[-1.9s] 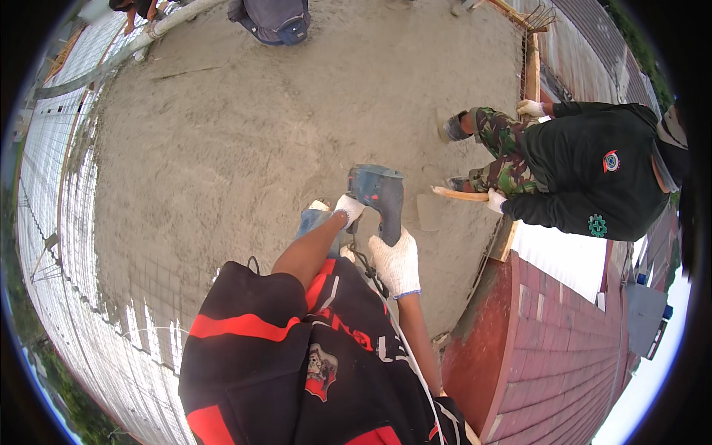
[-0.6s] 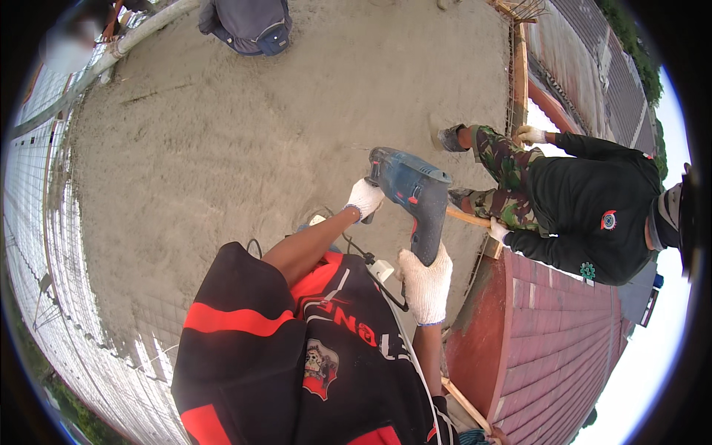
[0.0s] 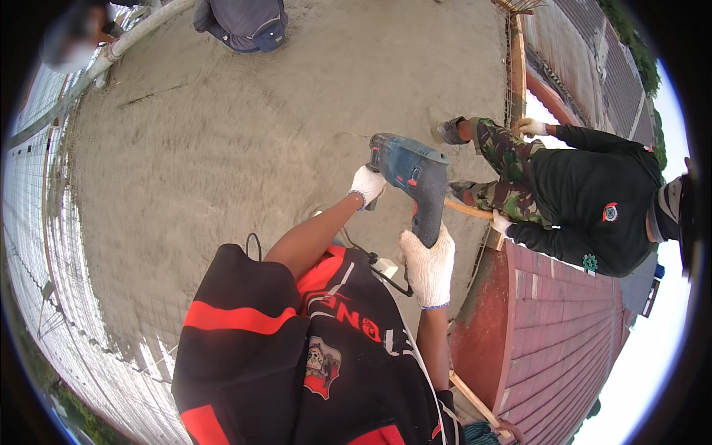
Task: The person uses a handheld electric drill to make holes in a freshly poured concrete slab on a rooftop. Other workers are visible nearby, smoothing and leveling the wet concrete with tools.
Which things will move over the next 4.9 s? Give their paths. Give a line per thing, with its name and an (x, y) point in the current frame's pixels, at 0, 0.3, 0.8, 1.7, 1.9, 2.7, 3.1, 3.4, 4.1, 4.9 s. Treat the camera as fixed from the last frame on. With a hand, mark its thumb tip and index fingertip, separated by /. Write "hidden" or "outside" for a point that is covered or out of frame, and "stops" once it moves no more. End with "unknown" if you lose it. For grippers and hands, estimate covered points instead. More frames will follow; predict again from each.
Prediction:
blue electric drill: (416, 175) (415, 179) (391, 163) (390, 185) (387, 182) (398, 199) (371, 181) (397, 187) (380, 182) (381, 172)
left hand: (389, 173)/(382, 184) (382, 180)/(375, 190) (368, 170)/(367, 177) (364, 192)/(365, 199) (362, 185)/(362, 191) (359, 202)/(357, 212) (347, 186)/(347, 194) (360, 198)/(357, 205) (358, 194)/(360, 201) (359, 180)/(359, 191)
right hand: (408, 234)/(415, 223) (413, 247)/(417, 233) (389, 220)/(396, 215) (397, 252)/(400, 238) (387, 248)/(390, 239) (406, 270)/(410, 269) (379, 250)/(383, 234) (406, 263)/(408, 252) (390, 259)/(399, 233) (392, 253)/(398, 229)

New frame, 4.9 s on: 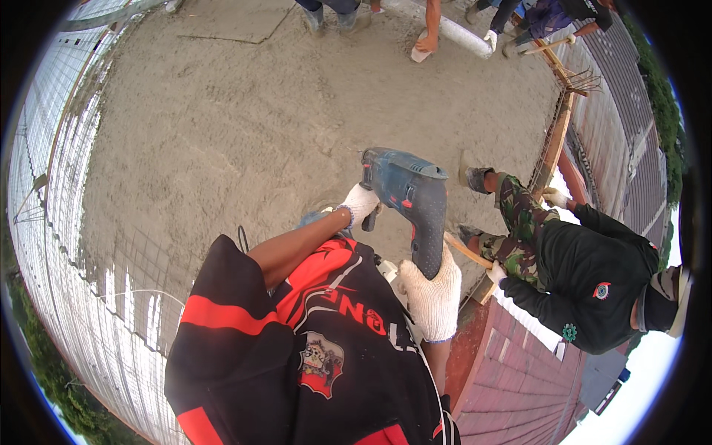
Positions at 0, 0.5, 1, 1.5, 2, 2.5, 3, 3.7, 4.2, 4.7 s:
blue electric drill: (412, 188) (409, 192) (411, 197) (372, 182) (359, 189) (371, 185) (382, 192) (408, 223) (397, 216) (381, 193)
left hand: (384, 191)/(381, 200) (381, 198)/(379, 205) (379, 200)/(376, 207) (358, 191)/(359, 196) (355, 192)/(362, 195) (343, 187)/(348, 187) (351, 195)/(354, 192) (369, 217)/(365, 218) (359, 210)/(357, 210) (356, 192)/(355, 193)
right hand: (405, 260)/(415, 241) (406, 262)/(416, 246) (404, 264)/(413, 247) (369, 226)/(375, 217) (367, 244)/(379, 223) (380, 235)/(388, 212) (388, 252)/(397, 231) (413, 298)/(417, 288) (401, 287)/(407, 273) (384, 253)/(390, 240)

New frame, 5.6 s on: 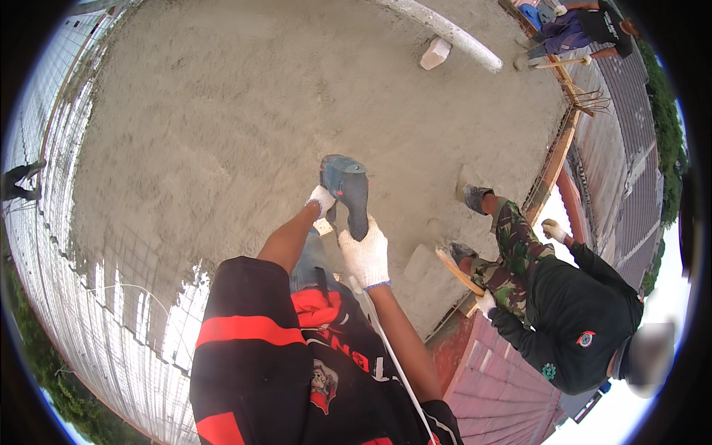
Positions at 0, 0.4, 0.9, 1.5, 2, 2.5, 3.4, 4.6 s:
blue electric drill: (347, 184) (363, 177) (345, 187) (331, 179) (332, 171) (356, 186) stops
white extension cord with socket: (357, 283) (357, 283) (357, 283) (357, 283) (350, 282) (367, 293) hidden outside
left hand: (337, 191)/(336, 190) (346, 183)/(342, 183) (332, 190)/(331, 187) (322, 194)/(321, 188) (335, 256)/(335, 259) (370, 265)/(374, 275) outside outside
right hand: (347, 231)/(355, 220) (355, 230)/(362, 218) (331, 229)/(333, 225) (318, 220)/(323, 214) (326, 209)/(334, 207) (357, 220)/(358, 222) (370, 219)/(370, 212) (376, 229)/(376, 218)

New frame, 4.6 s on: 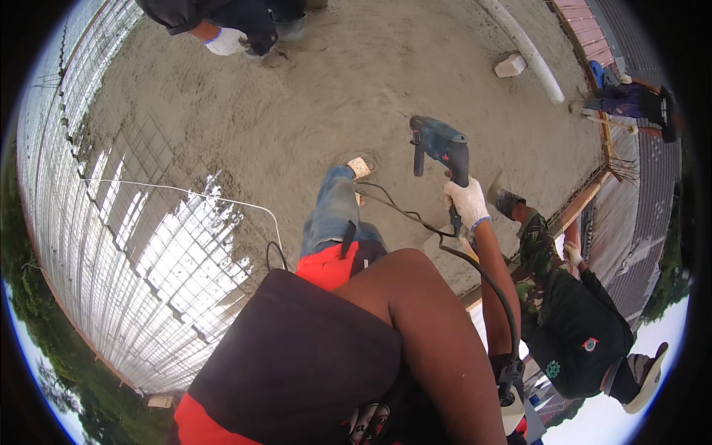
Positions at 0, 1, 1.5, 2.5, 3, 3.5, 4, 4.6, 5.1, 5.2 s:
blue electric drill: (443, 144) (439, 147) (440, 143) (441, 148) (432, 140) (432, 143) (449, 149) (433, 154) (438, 152) (438, 154)
white extension cord with socket: (511, 412) (482, 396) (482, 396) (525, 328) (505, 288) (446, 276) (535, 352) (467, 303) stops
left hand: outside (354, 182)/(350, 180) (375, 196)/(371, 194) (282, 261)/(293, 254) (191, 278)/(201, 277) (323, 220)/(321, 222) (309, 333)/(348, 320) (382, 156)/(373, 151) (397, 185)/(393, 165) (397, 186)/(392, 164)
right hand: (447, 185)/(445, 177) (434, 179)/(432, 178) (437, 178)/(434, 171) (442, 184)/(440, 177) (430, 177)/(429, 172) (423, 173)/(420, 179) (437, 173)/(434, 176) (423, 186)/(422, 181) (429, 189)/(429, 183) (429, 191)/(430, 184)

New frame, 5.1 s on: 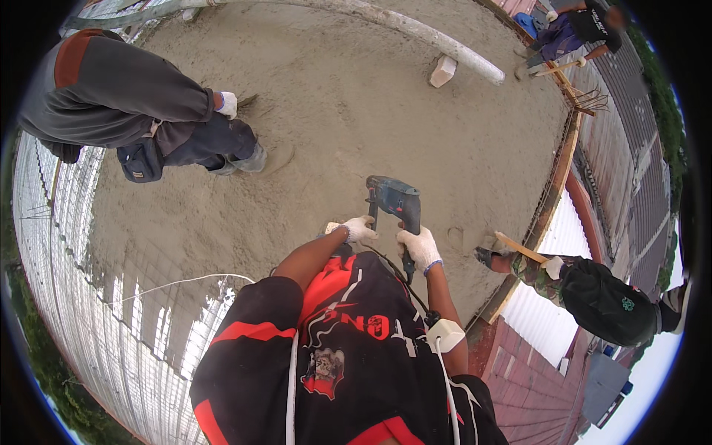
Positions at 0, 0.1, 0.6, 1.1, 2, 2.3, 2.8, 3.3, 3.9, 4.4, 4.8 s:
blue electric drill: (396, 199) (397, 200) (391, 204) (387, 207) (380, 188) (366, 181) (361, 188) (319, 188) (362, 227) (375, 230) (367, 191)
left hand: (377, 239)/(370, 221) (377, 240)/(368, 220) (365, 235)/(353, 219) (370, 229)/(357, 214) (364, 198)/(362, 202) (365, 190)/(363, 192) (375, 198)/(372, 199) (359, 195)/(357, 197) (383, 224)/(381, 224) (398, 228)/(395, 227) (390, 205)/(387, 206)
right hand: (400, 236)/(400, 229) (400, 238)/(401, 230) (391, 244)/(392, 235) (389, 244)/(392, 236) (380, 222)/(381, 215) (373, 216)/(373, 204) (376, 221)/(378, 212) (338, 225)/(344, 201) (391, 269)/(390, 244) (405, 276)/(400, 250) (383, 236)/(380, 226)

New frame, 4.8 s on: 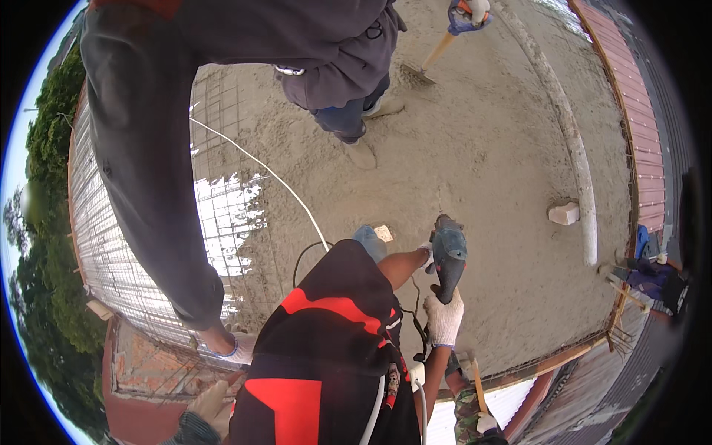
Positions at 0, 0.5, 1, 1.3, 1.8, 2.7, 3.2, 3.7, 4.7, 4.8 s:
blue electric drill: (449, 250) (463, 236) (489, 301) (468, 377) (314, 392) (241, 393) (247, 392) (243, 394) (270, 432) (269, 433)
left hand: (449, 274)/(444, 271) (469, 247)/(464, 248) (478, 283)/(476, 283) (446, 338)/(452, 333) (339, 359)/(342, 363) (265, 370)/(267, 372) (257, 373)/(257, 373) (255, 374)/(255, 374) (283, 411)/(282, 410) (284, 413)/(284, 414)
right hand: (431, 299)/(434, 288) (460, 289)/(464, 274) (467, 379)/(473, 359) outside/(448, 432) (259, 431)/(274, 430) (207, 409)/(214, 406) (221, 408)/(226, 404) (220, 411)/(224, 407) outside outside

